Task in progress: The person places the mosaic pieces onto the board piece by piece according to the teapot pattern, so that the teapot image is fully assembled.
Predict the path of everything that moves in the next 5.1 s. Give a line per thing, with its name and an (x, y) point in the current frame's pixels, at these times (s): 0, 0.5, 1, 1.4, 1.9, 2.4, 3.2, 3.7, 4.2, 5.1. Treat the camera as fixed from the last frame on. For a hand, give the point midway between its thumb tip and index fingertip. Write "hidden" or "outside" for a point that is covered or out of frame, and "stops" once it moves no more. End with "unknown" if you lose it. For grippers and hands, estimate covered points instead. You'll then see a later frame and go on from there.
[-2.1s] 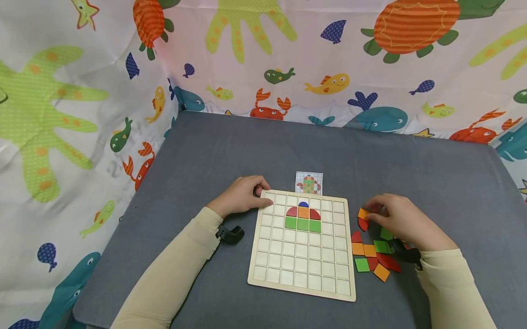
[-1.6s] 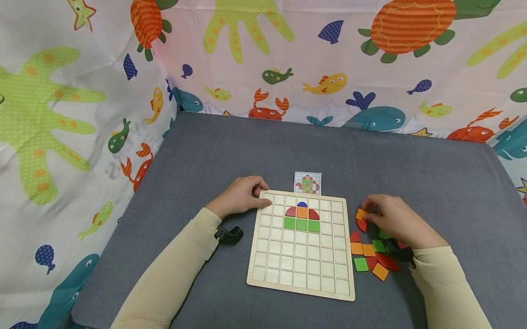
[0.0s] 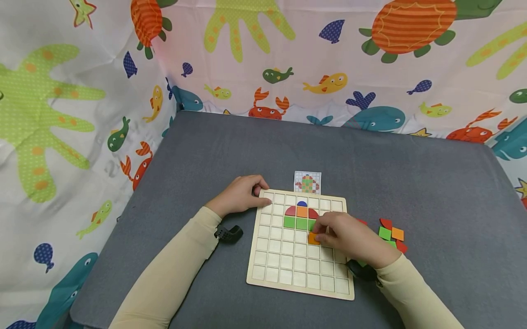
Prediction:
green square tile: hidden hidden hidden hidden hidden (378, 246) (348, 232) (312, 228) (300, 237) (300, 236)
right hand: (317, 237) (317, 237) (330, 228) (347, 232) (366, 242) (373, 246) (351, 231) (319, 230) (306, 235) (325, 225)

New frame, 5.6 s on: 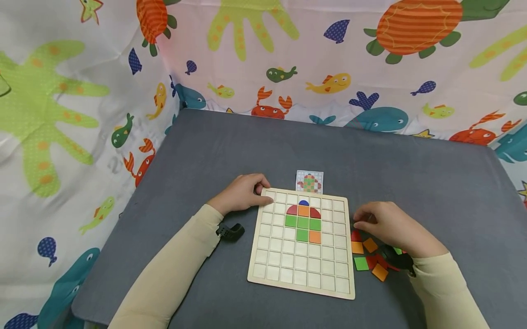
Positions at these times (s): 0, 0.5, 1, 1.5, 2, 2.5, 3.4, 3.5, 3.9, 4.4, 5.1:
orange square tile: (371, 245) (371, 245) (369, 244) (366, 242) (340, 231) (308, 225) (289, 233) stops
right hand: (353, 224) (363, 237) (368, 245) (365, 238) (343, 229) (314, 224) (295, 230) (295, 230) (296, 230) stops

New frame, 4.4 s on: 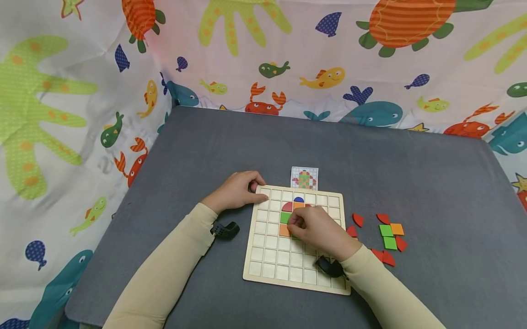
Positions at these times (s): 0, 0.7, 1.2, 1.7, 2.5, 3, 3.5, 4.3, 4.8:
green square tile: (355, 259) (355, 259) (355, 259) (355, 259) (356, 261) (355, 258) (335, 247) (309, 246) (311, 247)
right hand: (292, 227) (295, 228) (325, 220) (350, 232) (356, 261) (356, 257) (337, 246) (312, 244) (315, 245)

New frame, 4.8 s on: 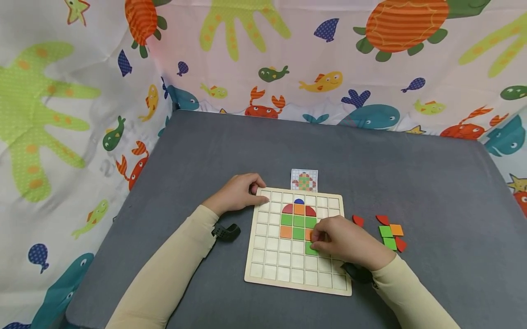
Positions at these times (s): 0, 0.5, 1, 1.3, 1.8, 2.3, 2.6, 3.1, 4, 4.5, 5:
orange square tile: (396, 230) hidden hidden hidden (393, 229) (392, 231) (392, 231) (392, 227) (334, 228) (304, 236) (297, 246)
right hand: (316, 246) (335, 231) (370, 223) (387, 223) (393, 226) (392, 230) (391, 230) (391, 231) (336, 230) (309, 239) (300, 247)

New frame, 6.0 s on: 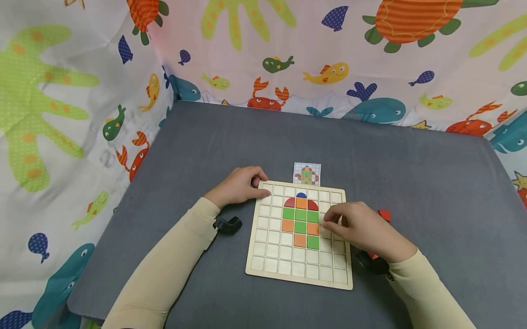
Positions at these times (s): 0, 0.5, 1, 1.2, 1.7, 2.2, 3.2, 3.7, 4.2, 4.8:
green square tile: (383, 226) (383, 226) (382, 225) (381, 224) (373, 224) (358, 212) (301, 231) (289, 234) (288, 238) (287, 239)
right hand: (325, 226) (364, 216) (379, 223) (380, 224) (373, 222) (360, 211) (308, 232) (295, 234) (292, 237) (292, 238)

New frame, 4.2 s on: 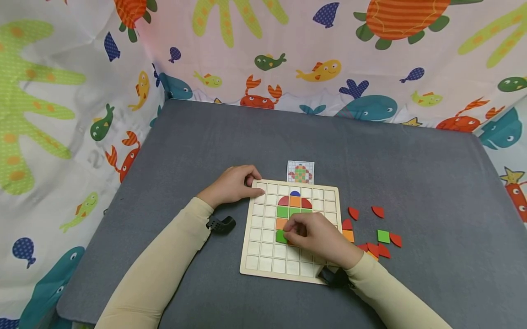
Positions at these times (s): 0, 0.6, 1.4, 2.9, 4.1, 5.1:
orange square tile: (348, 236) (348, 236) (348, 236) (348, 236) (350, 236) (339, 246)
right hand: (286, 235) (286, 237) (300, 226) (338, 219) (351, 237) (343, 246)

